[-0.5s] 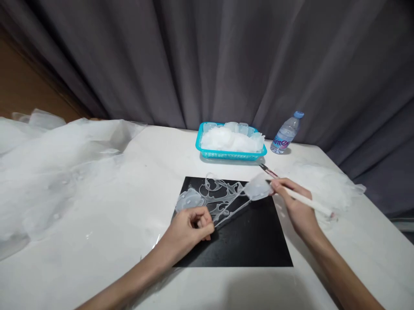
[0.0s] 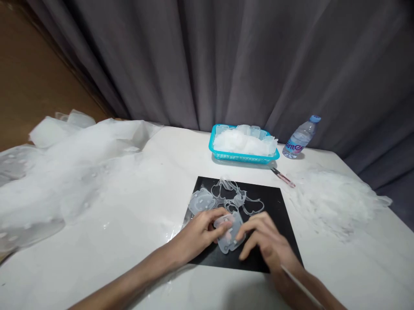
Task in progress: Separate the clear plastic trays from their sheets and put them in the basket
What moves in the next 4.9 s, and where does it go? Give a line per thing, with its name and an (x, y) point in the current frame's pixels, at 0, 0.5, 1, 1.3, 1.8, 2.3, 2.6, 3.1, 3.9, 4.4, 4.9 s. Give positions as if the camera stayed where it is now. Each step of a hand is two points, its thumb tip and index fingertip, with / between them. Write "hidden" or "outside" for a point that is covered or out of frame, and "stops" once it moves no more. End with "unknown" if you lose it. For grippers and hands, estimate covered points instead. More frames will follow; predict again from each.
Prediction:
white craft knife: (301, 288) (274, 238) (267, 223) (266, 217) (267, 235) (253, 246) (258, 240) (269, 245) (246, 226) (311, 204) (286, 216)
clear plastic tray: (229, 232) (230, 244) (252, 267) (222, 218) (226, 225) (243, 253) (229, 231) (227, 232) (226, 232) (221, 223) (223, 221)
stringy clear plastic sheet remnant: (222, 199) (222, 199) (223, 205) (232, 199) (224, 193) (223, 201) (224, 199) (225, 196) (220, 195) (298, 206) (279, 209)
left hand: (235, 222)/(235, 227) (238, 226)/(235, 234) (241, 293)/(255, 287) (220, 206)/(220, 214) (236, 221)/(225, 214) (234, 264)/(246, 266) (229, 231)/(237, 229) (243, 235)/(234, 224) (235, 239)/(229, 231) (230, 218)/(225, 215) (228, 208)/(228, 212)
right hand: (261, 247)/(242, 256) (243, 226)/(242, 234) (252, 213)/(254, 225) (267, 210)/(264, 215) (247, 219)/(235, 207) (246, 226)/(246, 236) (249, 219)/(249, 229) (249, 226)/(244, 227) (237, 219)/(230, 204) (295, 190)/(292, 196) (275, 202)/(274, 210)

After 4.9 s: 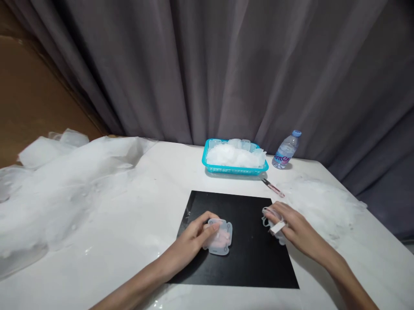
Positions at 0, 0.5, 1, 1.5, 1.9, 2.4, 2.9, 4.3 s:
white craft knife: (278, 227) (260, 250) (329, 187) (359, 190) (300, 203) (254, 238) (257, 259) (273, 238)
clear plastic tray: (218, 236) (245, 232) hidden hidden hidden hidden hidden hidden
clear plastic sheet of trays: hidden hidden hidden (121, 189) (157, 202) (203, 241) (202, 257) (200, 235)
left hand: (222, 222)/(223, 227) (233, 237)/(234, 228) (198, 208)/(196, 209) (140, 197)/(143, 199) (185, 204)/(188, 202) (210, 218)/(208, 197) (218, 224)/(223, 217) (234, 249)/(240, 232)
right hand: (268, 213)/(268, 222) (253, 221)/(256, 235) (328, 183)/(326, 181) (355, 178)/(357, 171) (293, 189)/(288, 189) (245, 235)/(241, 233) (253, 264)/(256, 270) (250, 234)/(247, 235)

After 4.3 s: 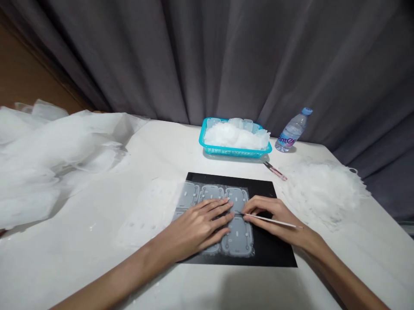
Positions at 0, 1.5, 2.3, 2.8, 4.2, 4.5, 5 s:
white craft knife: (272, 221) (268, 234) (267, 233) (268, 236) (259, 227) (252, 218) (261, 197)
clear plastic sheet of trays: (194, 217) (194, 217) (194, 217) (192, 217) (195, 222) (195, 222) (203, 214)
clear plastic tray: (236, 199) (236, 199) (236, 199) (233, 201) (218, 201) (219, 203) (223, 206)
left hand: (229, 231)/(236, 215) (228, 231)/(238, 215) (229, 223)/(234, 215) (232, 209)/(231, 226) (215, 197)/(228, 194) (208, 188)/(231, 196) (208, 189)/(234, 201)
right hand: (247, 217)/(244, 218) (245, 218)/(238, 214) (244, 217)/(230, 208) (239, 221)/(226, 219) (253, 202)/(245, 191) (249, 197)/(249, 202) (260, 182)/(259, 185)

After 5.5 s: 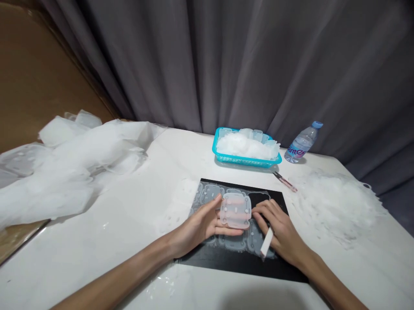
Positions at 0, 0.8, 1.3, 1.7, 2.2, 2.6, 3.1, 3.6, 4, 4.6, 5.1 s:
white craft knife: (267, 242) (283, 244) (265, 288) (257, 272) (266, 260) (268, 255) (288, 235) (308, 197) (293, 202) (266, 218) (266, 219)
clear plastic sheet of trays: (213, 217) (214, 215) (214, 215) (214, 215) (214, 215) (214, 215) (214, 215) (214, 215) (214, 215) (214, 215) (221, 218)
clear plastic tray: (235, 211) (241, 220) (237, 216) (239, 220) (242, 220) (241, 227) (246, 233) (243, 223) (238, 217) (235, 162) hidden
left hand: (223, 193)/(247, 204) (237, 211)/(250, 206) (231, 205)/(245, 201) (234, 210)/(248, 206) (235, 210)/(245, 203) (244, 225)/(244, 226) (249, 232)/(245, 230) (240, 219)/(237, 218) (236, 214)/(235, 214) (239, 156)/(233, 159) (230, 196)/(231, 193)
right hand: (257, 216)/(251, 216) (267, 218)/(261, 207) (248, 249)/(245, 248) (256, 235)/(242, 223) (254, 228)/(256, 223) (261, 223)/(258, 221) (251, 224)/(253, 235) (297, 187)/(295, 195) (292, 194)/(295, 182) (267, 201)/(266, 210) (263, 205)/(265, 207)

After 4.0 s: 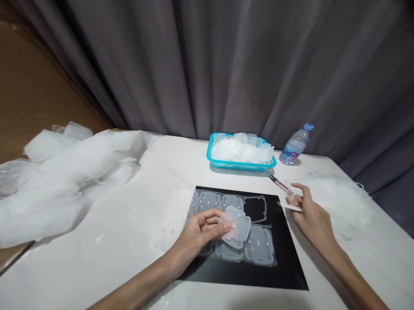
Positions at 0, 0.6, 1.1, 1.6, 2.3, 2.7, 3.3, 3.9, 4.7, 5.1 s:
white craft knife: (290, 207) (264, 225) (264, 225) (275, 229) (262, 229) (257, 238) (258, 243) (325, 178) (267, 243) (267, 240)
clear plastic sheet of trays: (212, 225) (212, 225) (219, 227) (220, 228) (220, 228) (220, 228) (220, 228) (217, 227) (197, 246) (197, 246)
clear plastic tray: (235, 226) (231, 169) hidden hidden hidden hidden hidden hidden hidden hidden
clear plastic tray: (232, 203) (232, 203) (232, 203) (232, 203) (232, 203) (232, 203) (232, 203) (294, 151) (214, 225) (213, 229)
left hand: (233, 224)/(232, 223) (234, 164)/(228, 166) (227, 205)/(227, 201) (223, 245)/(232, 231) (222, 242)/(235, 223) (223, 243)/(235, 222) (222, 240)/(236, 223) (224, 235)/(229, 220) (217, 220)/(219, 203) (219, 225)/(216, 211)
right hand: (289, 198)/(292, 186) (264, 207)/(264, 216) (260, 212)/(263, 213) (251, 216)/(246, 223) (238, 225)/(237, 227) (237, 226)/(232, 228) (236, 225)/(231, 218) (299, 155)/(293, 157) (235, 217)/(231, 220) (230, 219)/(232, 227)

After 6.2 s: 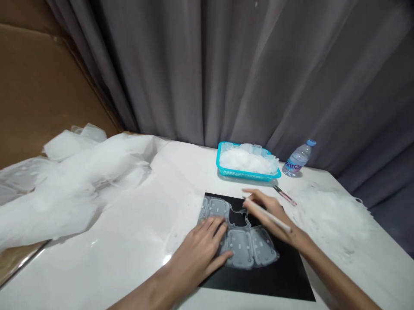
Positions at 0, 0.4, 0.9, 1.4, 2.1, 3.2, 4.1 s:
white craft knife: (268, 215) (246, 236) (239, 238) (240, 247) (279, 184) (241, 216) (241, 228)
clear plastic sheet of trays: (228, 235) (229, 240) (229, 240) (229, 240) (229, 237) (216, 244) (216, 244)
clear plastic tray: (217, 210) (217, 210) (217, 210) (217, 210) (251, 172) (206, 226) (205, 234)
left hand: (234, 253)/(233, 229) (221, 254)/(225, 230) (220, 259)/(221, 231) (216, 257)/(219, 231) (211, 240)/(214, 229) (211, 214)/(203, 229) (212, 225)/(210, 225)
right hand: (248, 200)/(243, 193) (225, 229)/(223, 231) (221, 230)/(217, 232) (220, 231)/(220, 232) (262, 169)/(258, 170) (215, 211)/(217, 217) (213, 220)/(208, 218)

